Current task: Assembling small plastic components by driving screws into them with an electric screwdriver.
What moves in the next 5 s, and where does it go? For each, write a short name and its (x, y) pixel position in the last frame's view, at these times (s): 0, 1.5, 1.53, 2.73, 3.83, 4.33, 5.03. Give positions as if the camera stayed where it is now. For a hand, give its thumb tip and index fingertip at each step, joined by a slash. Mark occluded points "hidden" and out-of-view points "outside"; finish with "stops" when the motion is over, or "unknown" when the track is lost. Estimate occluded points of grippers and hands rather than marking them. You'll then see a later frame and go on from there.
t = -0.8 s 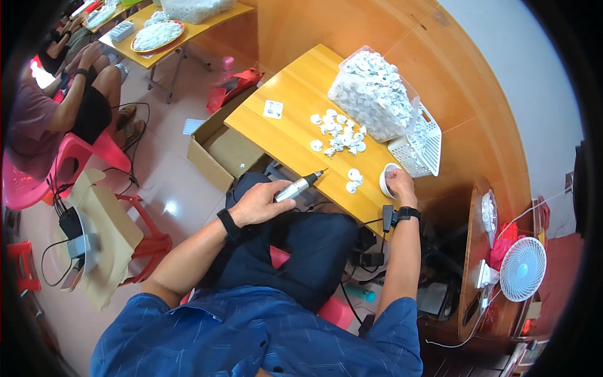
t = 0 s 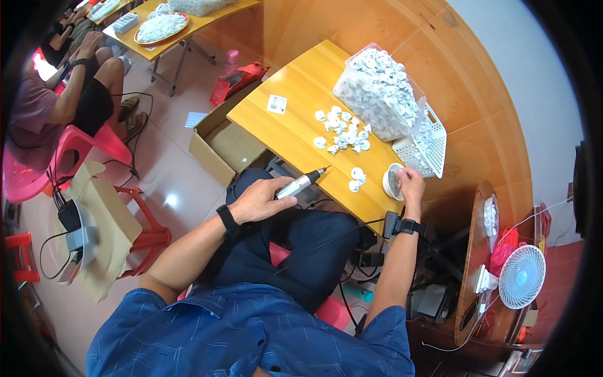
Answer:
small round white plastic component: (334, 149) (334, 149) (334, 149) (337, 160) (332, 165) stops
tiny metal screw: hidden (331, 167) (332, 166) (325, 155) hidden hidden hidden
right hand: (398, 170)/(399, 172) (337, 163)/(336, 156) (337, 162)/(336, 156) (336, 160)/(337, 153) (327, 165)/(330, 156) unknown

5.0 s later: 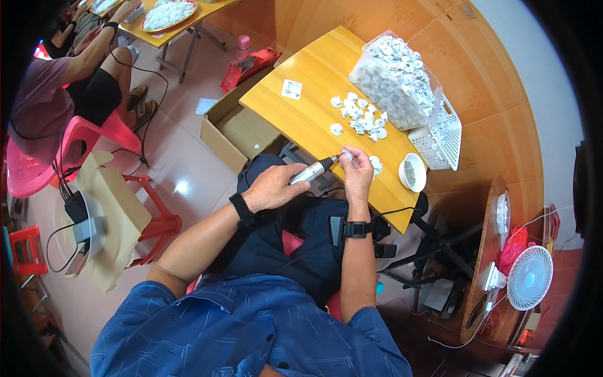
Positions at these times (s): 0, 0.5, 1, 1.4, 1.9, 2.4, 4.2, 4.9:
silver and black electric screwdriver: (313, 172) (313, 170) (308, 168) (309, 168) (305, 165) (304, 161) (305, 160) (298, 164)
small round white plastic component: (347, 155) (352, 152) (376, 159) stops
left hand: (306, 185)/(308, 169) (308, 187)/(307, 172) (303, 187)/(303, 170) (301, 186)/(302, 169) (298, 182)/(298, 165) (297, 180)/(298, 164) (296, 179)/(296, 160) (291, 183)/(295, 162)
right hand: (342, 155)/(344, 148) (346, 152)/(347, 147) (383, 160)/(381, 156) (400, 171)/(401, 169) (400, 165)/(402, 167) (415, 155)/(415, 158) (343, 133)/(341, 135) (343, 134)/(341, 132)

